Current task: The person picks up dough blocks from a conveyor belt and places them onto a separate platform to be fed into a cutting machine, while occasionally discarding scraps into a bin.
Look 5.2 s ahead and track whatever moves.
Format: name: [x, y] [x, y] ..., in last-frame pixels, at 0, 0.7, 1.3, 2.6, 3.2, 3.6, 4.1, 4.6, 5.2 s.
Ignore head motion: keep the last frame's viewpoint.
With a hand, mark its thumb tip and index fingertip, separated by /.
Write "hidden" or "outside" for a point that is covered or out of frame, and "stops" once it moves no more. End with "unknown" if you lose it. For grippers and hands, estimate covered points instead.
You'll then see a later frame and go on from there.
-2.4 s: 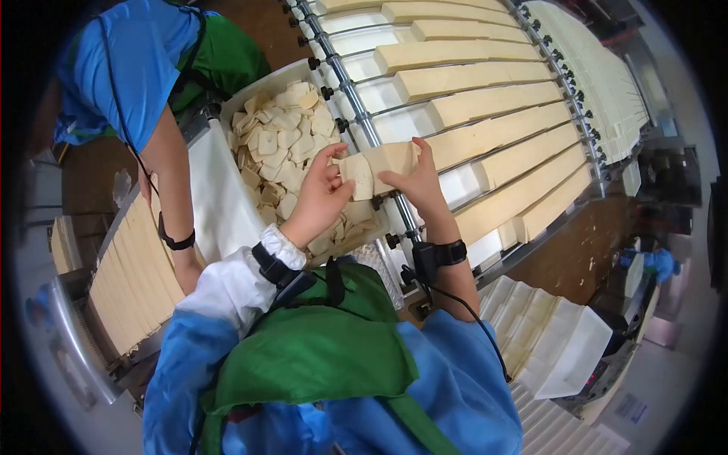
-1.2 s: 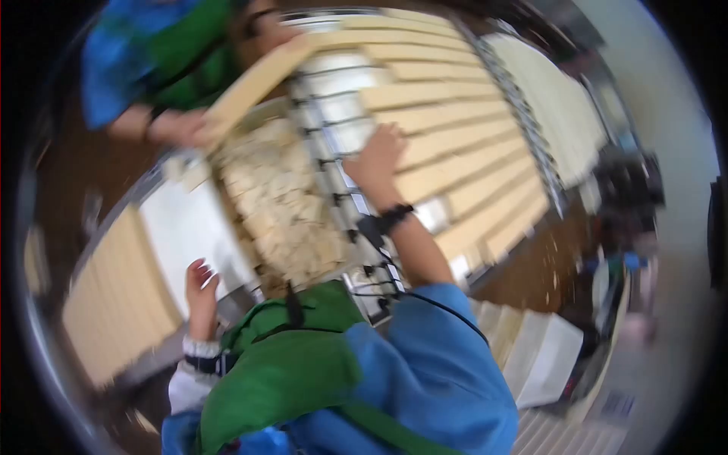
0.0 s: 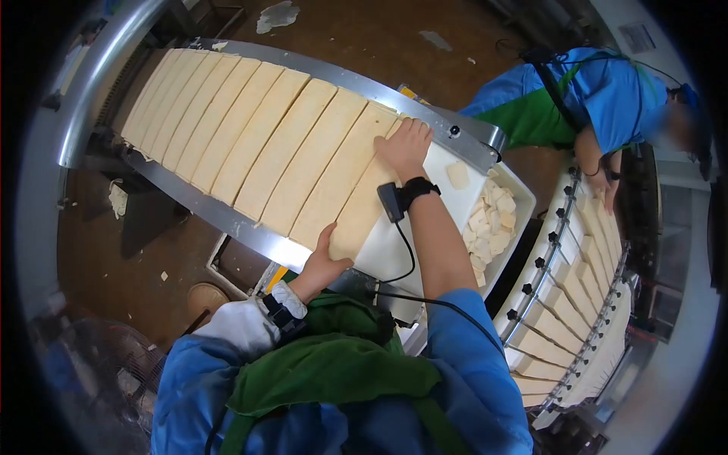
long dough block: [369, 199] [424, 256] [494, 361] [507, 358] [543, 350] stops
short dough stack: hidden hidden hidden [510, 366] [503, 362] [504, 392] [501, 386] [503, 387] hidden
dough scrap: hidden hidden hidden [500, 356] [496, 356] [485, 311] hidden hidden hidden
left hand: [351, 262]/[334, 224] [375, 262]/[382, 228] [488, 389]/[505, 360] [503, 366]/[509, 345] [498, 358]/[509, 346] [484, 313]/[492, 295] [478, 322]/[487, 306] [477, 331]/[485, 318] [477, 326]/[482, 315]
right hand: [383, 139]/[407, 122] [450, 289]/[473, 259] [514, 377]/[530, 363] [504, 373]/[520, 369] [509, 368]/[508, 358] [503, 398]/[511, 388] [490, 387]/[511, 389] [501, 372]/[526, 370] [503, 358]/[528, 356]

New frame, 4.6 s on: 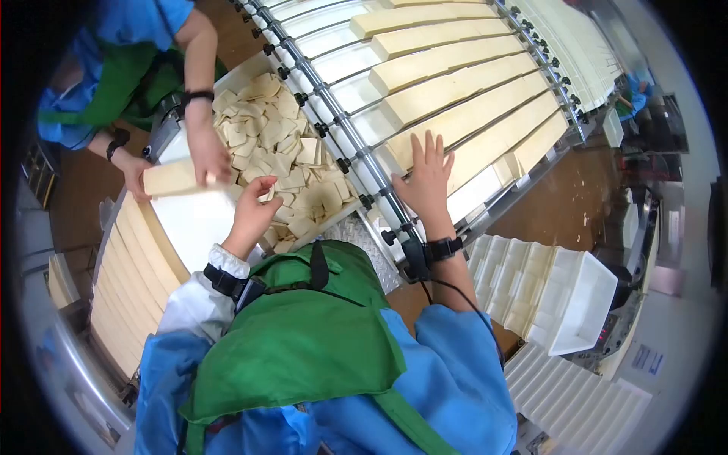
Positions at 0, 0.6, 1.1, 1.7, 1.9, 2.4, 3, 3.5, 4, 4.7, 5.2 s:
long dough block: [154, 245] [154, 245] [154, 245] [154, 245] [158, 241] [159, 239] [198, 208] [422, 208] [459, 217] [483, 195] [499, 185]
left hand: [279, 200]/[274, 181] [261, 203]/[256, 189] [221, 238]/[214, 227] [193, 284]/[178, 277] [191, 289]/[178, 277] [187, 275]/[174, 267] [202, 251]/[179, 235] [368, 256]/[368, 210] [428, 274]/[414, 237] [452, 242]/[438, 213] [448, 223]/[441, 199]
right hand: [397, 175]/[416, 134] [384, 161]/[397, 124] [386, 157]/[407, 115] [139, 215]/[128, 198] [142, 214]/[134, 193] [141, 204]/[139, 182] [230, 179]/[210, 160] [481, 206]/[478, 171] [487, 202]/[482, 169] [511, 155]/[526, 157] [482, 195]/[494, 178]

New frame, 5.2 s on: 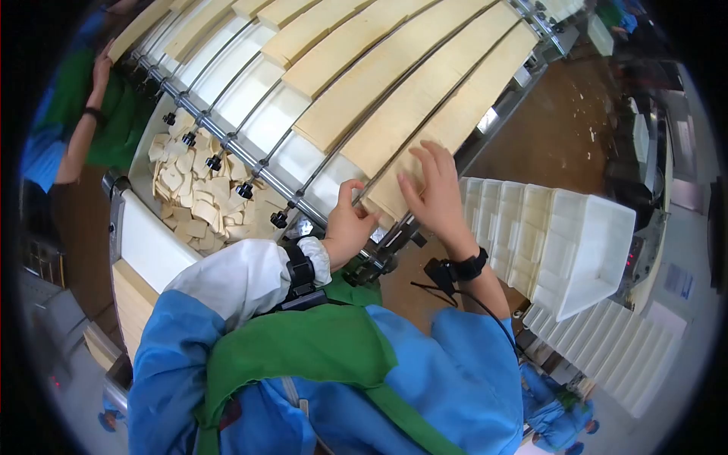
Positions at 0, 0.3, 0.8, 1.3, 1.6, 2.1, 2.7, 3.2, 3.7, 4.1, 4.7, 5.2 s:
long dough block: [423, 157] [431, 140] [411, 127] stops
long dough block: [134, 298] [134, 298] [134, 298] [134, 298] [145, 305] [147, 298] [168, 271] [173, 123] [208, 65] [230, 46] stops
short dough stack: hidden hidden hidden hidden hidden hidden hidden hidden hidden [175, 107] [255, 68] [282, 51]
dough scrap: [377, 212] [359, 222] hidden hidden hidden hidden hidden hidden hidden hidden hidden hidden
left hand: [378, 216]/[363, 189] [352, 222]/[342, 190] [171, 264]/[159, 261] [185, 323]/[178, 330] [181, 331]/[174, 323] [170, 324]/[169, 314] [183, 299]/[160, 292] [144, 188]/[119, 169] [166, 111]/[143, 98] [161, 131]/[148, 126] [141, 222]/[118, 208] [160, 262]/[142, 240]
right hand: [404, 176]/[416, 149] [383, 206]/[379, 156] [268, 235]/[241, 190] [140, 301]/[126, 288] [128, 285]/[117, 273] [124, 282]/[114, 261] [174, 241]/[155, 223] [211, 79]/[188, 61] [185, 90]/[193, 76] [174, 112]/[184, 90] [239, 87]/[258, 45] [267, 67]/[298, 24]

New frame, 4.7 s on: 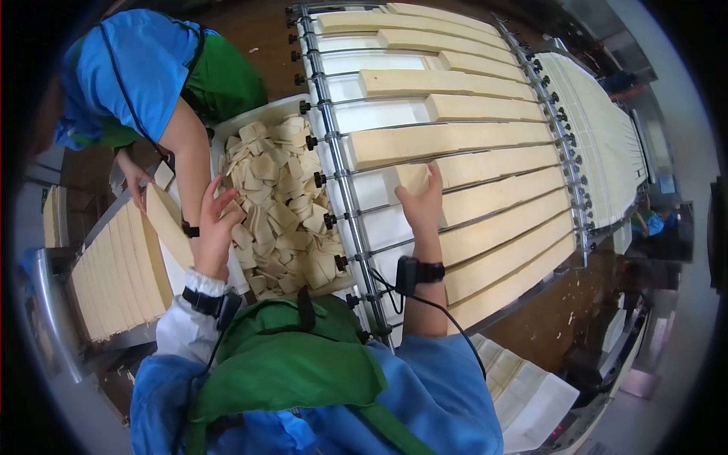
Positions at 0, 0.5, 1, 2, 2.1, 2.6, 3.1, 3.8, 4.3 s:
long dough block: [148, 256] [148, 256] [148, 256] [161, 251] [167, 249] [202, 255] [340, 243] [375, 229] [412, 220]
short dough stack: [412, 179] [427, 172] [436, 174] stops
left hand: [237, 213]/[219, 176] [249, 274]/[245, 242] [193, 305]/[178, 295] [177, 302]/[158, 287] [176, 300]/[157, 282] [189, 289]/[172, 265] [275, 282]/[270, 238] [329, 251]/[318, 212] [314, 245]/[318, 229]
right hand: [398, 187]/[429, 165] [411, 177]/[455, 167] [163, 280]/[161, 238] [142, 212]/[145, 191] [151, 204]/[160, 183] [233, 237]/[218, 216] [401, 246]/[394, 210] [370, 254]/[389, 242] [329, 246]/[380, 216]

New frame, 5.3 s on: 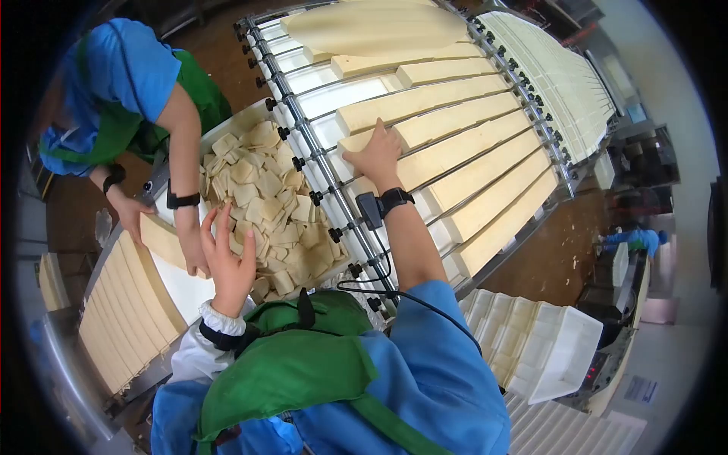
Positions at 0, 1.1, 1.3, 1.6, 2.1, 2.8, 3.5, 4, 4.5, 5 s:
long dough block: [154, 284] [154, 284] [154, 284] [155, 286] [157, 277] [218, 267] [349, 256] [363, 250] [389, 237] [382, 237]
dough scrap: hidden hidden hidden hidden hidden hidden [284, 294] [306, 286] [340, 256] [325, 257]
left hand: [247, 232]/[229, 204] [192, 313]/[176, 311] [190, 327]/[172, 329] [182, 331]/[164, 319] [182, 323]/[160, 310] [202, 302]/[185, 275] [307, 318]/[301, 266] [328, 308]/[321, 259] [356, 266]/[340, 226] [330, 261]/[320, 231]
right hand: [344, 153]/[383, 119] [174, 270]/[170, 249] [147, 257]/[136, 244] [134, 255]/[126, 238] [137, 239]/[140, 213] [257, 255]/[243, 229] [399, 229]/[396, 205] [413, 195]/[428, 205] [405, 234]/[415, 230] [364, 252]/[390, 233]

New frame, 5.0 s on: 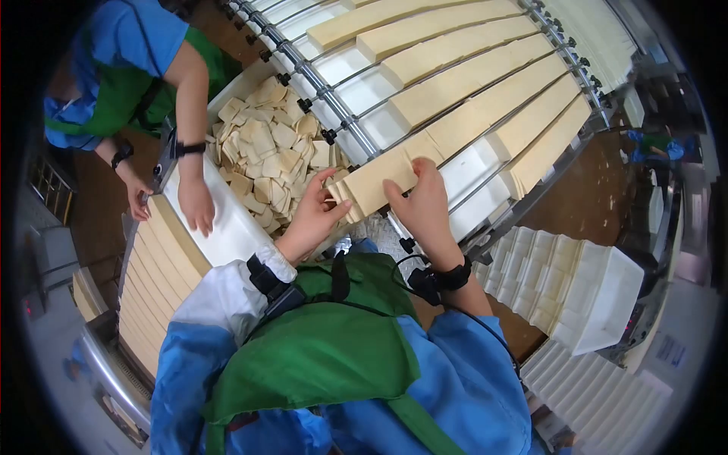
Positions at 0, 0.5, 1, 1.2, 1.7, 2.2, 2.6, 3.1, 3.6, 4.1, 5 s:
long dough block: [404, 166] [462, 135] [462, 135] [462, 135] [455, 138] [453, 137] [448, 136] [446, 135] [446, 135] [482, 112] [482, 112]
short dough stack: [375, 185] [416, 185] [481, 157] [483, 155] hidden hidden hidden hidden hidden hidden hidden
left hand: [348, 201]/[334, 170] [326, 208]/[324, 158] [270, 206]/[264, 183] [286, 211]/[281, 189] [340, 210]/[342, 191] [428, 173]/[428, 154] [429, 170]/[427, 150] [430, 175]/[428, 153] [441, 169]/[439, 150] [342, 171]/[351, 165] [217, 302]/[196, 298]
right hand: [386, 186]/[414, 162] [419, 201]/[438, 143] [467, 175]/[495, 137] [461, 165]/[500, 139] [467, 129]/[483, 117] [464, 114]/[483, 114] [467, 109]/[485, 111] [466, 99]/[476, 93] [459, 100]/[490, 89] [405, 163]/[413, 108] [168, 305]/[151, 289]

